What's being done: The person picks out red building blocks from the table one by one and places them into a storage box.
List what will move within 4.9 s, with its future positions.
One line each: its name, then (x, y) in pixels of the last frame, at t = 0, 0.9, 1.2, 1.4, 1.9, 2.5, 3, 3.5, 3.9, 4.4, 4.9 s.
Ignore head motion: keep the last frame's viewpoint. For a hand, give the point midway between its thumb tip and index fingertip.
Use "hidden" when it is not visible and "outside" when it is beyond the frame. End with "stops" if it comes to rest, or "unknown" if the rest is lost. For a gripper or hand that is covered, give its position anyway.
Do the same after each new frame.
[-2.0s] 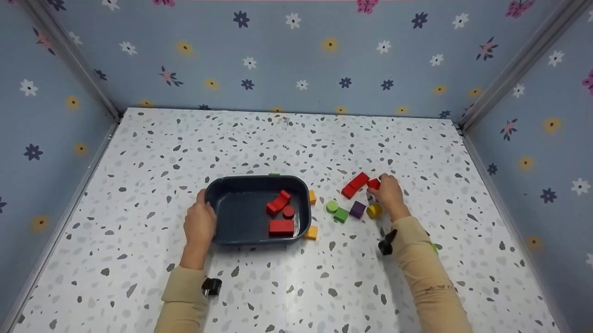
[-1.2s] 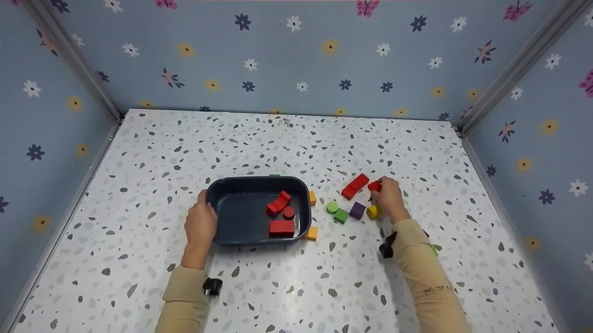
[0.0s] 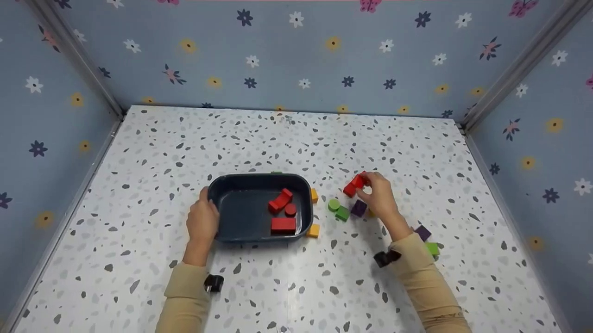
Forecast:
small red cube block: (359, 181) (305, 191) (292, 195) (281, 201) (265, 210) (258, 220) (258, 225) stops
right hand: (351, 178) (298, 188) (285, 192) (274, 197) (258, 206) (252, 216) (252, 223) (253, 221) (255, 216) (268, 206) (293, 196)

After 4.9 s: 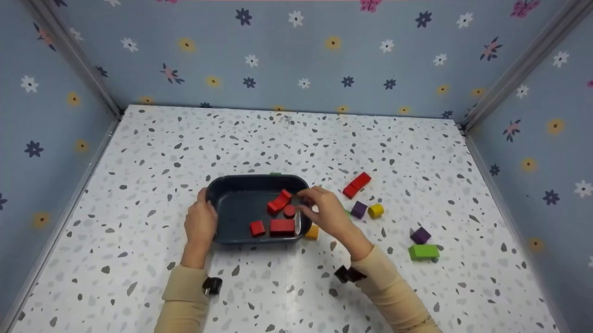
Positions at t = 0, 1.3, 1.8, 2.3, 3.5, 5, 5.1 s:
small red cube block: (349, 191) (349, 191) (349, 189) (349, 191) (348, 193) (317, 179) (311, 179)
right hand: (292, 197) (343, 185) (342, 187) (342, 189) (344, 189) (311, 175) (306, 175)

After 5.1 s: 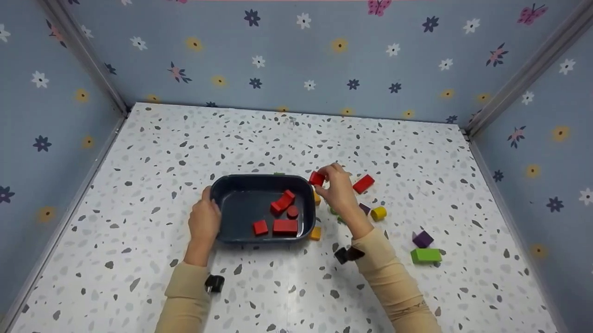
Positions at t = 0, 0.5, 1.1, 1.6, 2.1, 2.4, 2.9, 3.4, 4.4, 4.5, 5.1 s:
small red cube block: (316, 179) (292, 182) (272, 190) (263, 198) (262, 203) stops
right hand: (310, 176) (285, 179) (267, 186) (257, 195) (257, 199) (257, 200) (257, 199) (261, 191) (308, 178) (315, 178) (346, 174)

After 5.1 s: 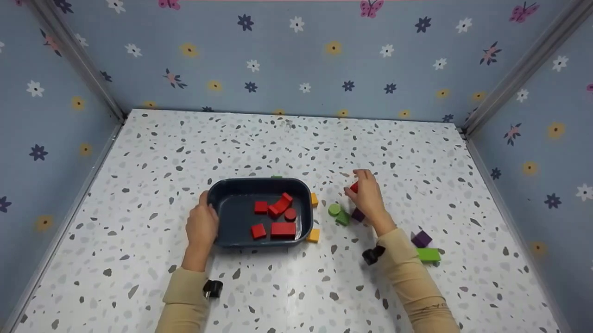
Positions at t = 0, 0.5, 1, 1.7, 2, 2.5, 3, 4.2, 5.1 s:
red rectangular block: (356, 187) (359, 184) (360, 185) (358, 186) (358, 186) (356, 186) (352, 187) (312, 196) (273, 205)
right hand: (343, 175) (351, 176) (352, 177) (349, 178) (349, 179) (347, 180) (342, 179) (302, 188) (262, 198)

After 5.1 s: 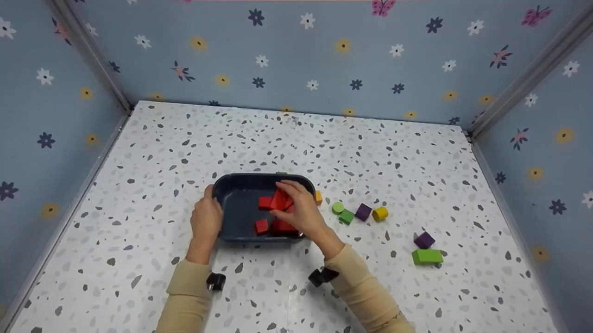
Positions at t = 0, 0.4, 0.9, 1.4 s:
red rectangular block: (279, 200) (261, 205) (252, 210) (246, 215)
right hand: (267, 193) (250, 198) (242, 204) (237, 209)

